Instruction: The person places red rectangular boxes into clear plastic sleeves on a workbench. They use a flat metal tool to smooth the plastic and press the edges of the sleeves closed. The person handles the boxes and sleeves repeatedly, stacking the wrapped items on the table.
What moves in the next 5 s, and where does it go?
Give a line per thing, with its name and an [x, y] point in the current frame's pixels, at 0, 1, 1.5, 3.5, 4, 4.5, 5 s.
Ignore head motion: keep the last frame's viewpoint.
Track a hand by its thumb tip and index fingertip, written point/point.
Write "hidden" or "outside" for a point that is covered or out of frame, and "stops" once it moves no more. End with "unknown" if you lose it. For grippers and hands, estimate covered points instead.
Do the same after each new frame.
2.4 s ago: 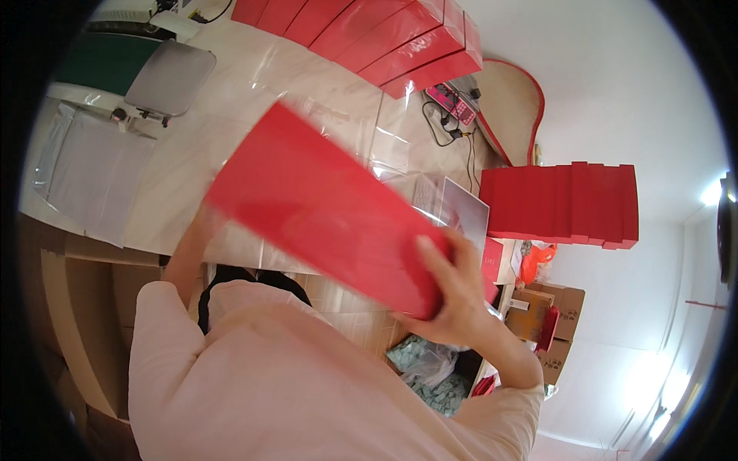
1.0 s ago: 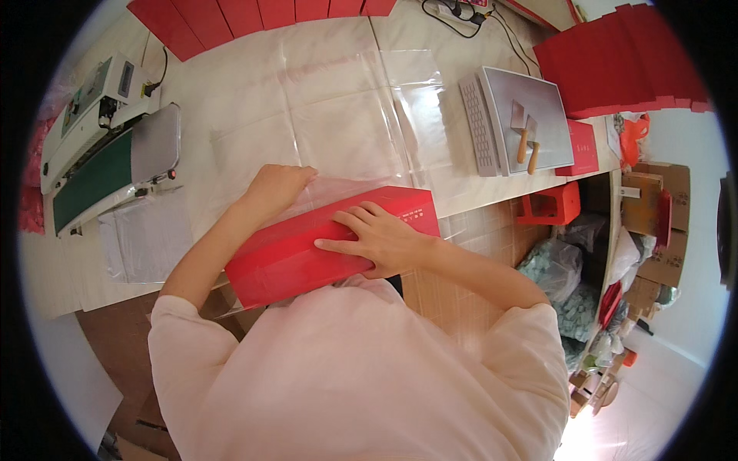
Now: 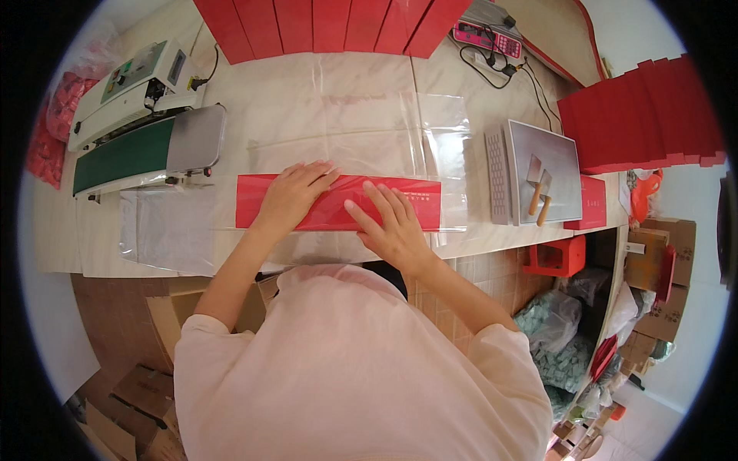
clear plastic sleeve: [338, 206] [331, 206] [336, 209] [353, 217] [351, 219] [340, 219] [347, 225]
left hand: [320, 189]/[335, 170] [226, 178]/[234, 188] [223, 184]/[230, 195] [322, 236]/[336, 196] [314, 229]/[307, 218] [315, 231]/[313, 218] [322, 230]/[319, 213]
right hand: [364, 232]/[348, 199] [376, 230]/[373, 189] [376, 235]/[370, 198] [441, 243]/[443, 237] [473, 218]/[472, 218] [368, 237]/[348, 186] [370, 244]/[350, 202]

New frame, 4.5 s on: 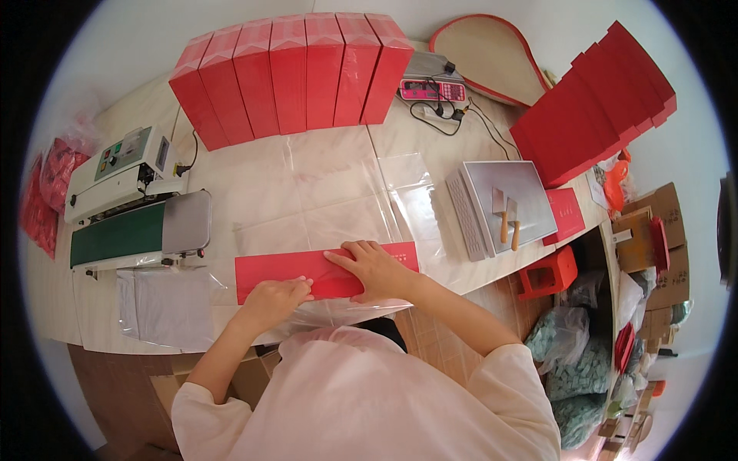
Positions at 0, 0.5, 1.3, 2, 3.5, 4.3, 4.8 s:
red rectangular box: [326, 273] [333, 278] [342, 276] [339, 275] [331, 280] stops
clear plastic sleeve: [326, 284] [333, 287] [346, 284] [340, 283] [333, 288] stops
left hand: [306, 297]/[302, 286] [312, 295]/[307, 281] [304, 290]/[297, 283] [308, 280]/[301, 277] [255, 296]/[253, 286] [257, 286]/[251, 285] [257, 288]/[254, 285]
right hand: [354, 296]/[328, 253] [357, 302]/[332, 266] [441, 303]/[440, 302] [341, 285]/[345, 273] [413, 276]/[421, 276] [415, 281]/[420, 275] [418, 283]/[422, 278]

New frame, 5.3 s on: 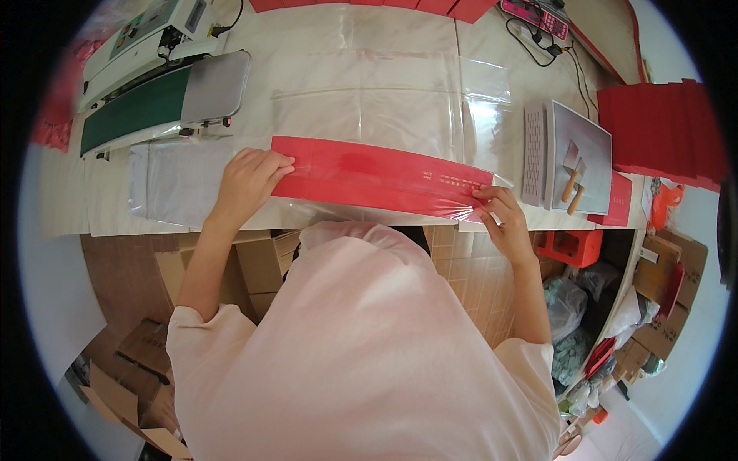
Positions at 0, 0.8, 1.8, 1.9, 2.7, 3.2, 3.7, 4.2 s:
right hand: [477, 211]/[484, 210] [474, 204]/[484, 207] [448, 191]/[458, 193] [448, 191]/[458, 192] unknown

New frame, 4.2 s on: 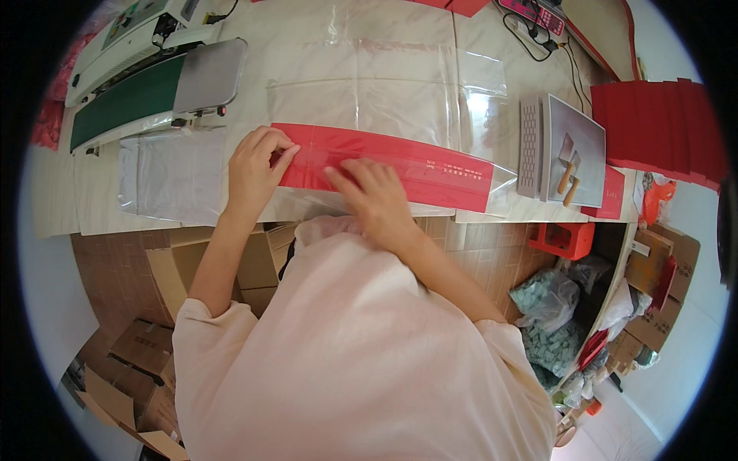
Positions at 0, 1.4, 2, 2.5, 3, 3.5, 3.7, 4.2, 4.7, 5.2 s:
left hand: [294, 146]/[284, 148] [299, 150]/[303, 122] [299, 149]/[299, 120] [306, 152]/[303, 132] [296, 160]/[288, 148] stops
right hand: [352, 193]/[337, 167] [335, 169]/[313, 148] [386, 171]/[397, 154] [388, 172]/[394, 165] [393, 175]/[396, 171] [396, 165]/[405, 164] [397, 164]/[406, 163] [397, 162]/[407, 162] [394, 158]/[407, 152] [392, 158]/[405, 154]

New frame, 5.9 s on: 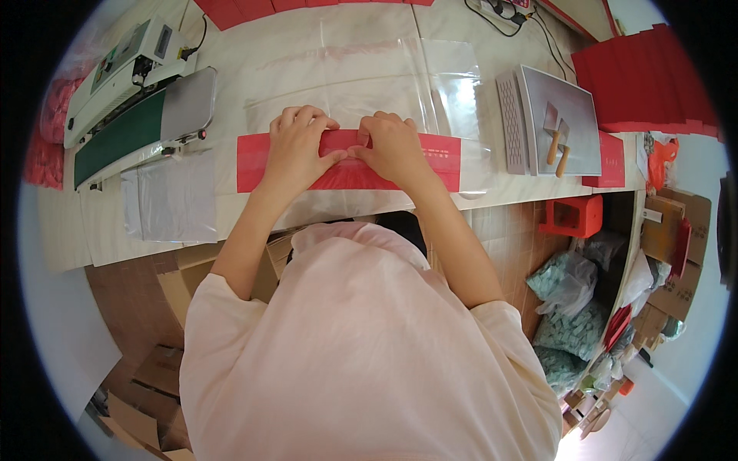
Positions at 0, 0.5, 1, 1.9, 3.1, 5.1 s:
metal spatula with wooden handle: [552, 129] [552, 129] [552, 129] [457, 127] [391, 134] [452, 176]
left hand: [337, 157]/[332, 126] [335, 163]/[329, 134] [318, 164]/[315, 137] [329, 163]/[323, 137] [312, 146]/[328, 115] [309, 145]/[326, 112]
right hand: [352, 151]/[366, 144] [345, 158]/[356, 144] [515, 98]/[520, 104] [492, 150]/[487, 145] [426, 143]/[427, 141] [449, 208]/[457, 221]

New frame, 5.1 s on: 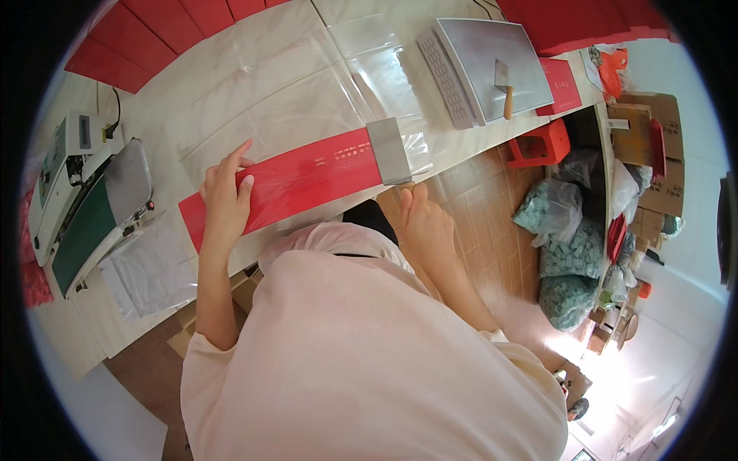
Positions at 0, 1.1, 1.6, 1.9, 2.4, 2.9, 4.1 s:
red rectangular box: [288, 182] [284, 182] [280, 180] [281, 181] [281, 184] [283, 183] [274, 191]
clear plastic sleeve: [292, 184] [286, 184] [280, 183] [279, 184] [279, 188] stops
metal spatula with wooden handle: [393, 161] [360, 153] [292, 207] [282, 181] [296, 149] [375, 105] [237, 241]
left hand: [246, 181]/[249, 144] [165, 223]/[164, 214] [186, 223]/[193, 228] [186, 221]/[188, 235] [186, 221]/[186, 237] [183, 221]/[187, 235] [182, 221]/[195, 228]
right hand: [402, 193]/[414, 202] [397, 178]/[400, 172] [327, 197]/[326, 185] [317, 174]/[320, 164] [333, 145]/[336, 139] [403, 119]/[405, 114] [268, 239]/[268, 226]

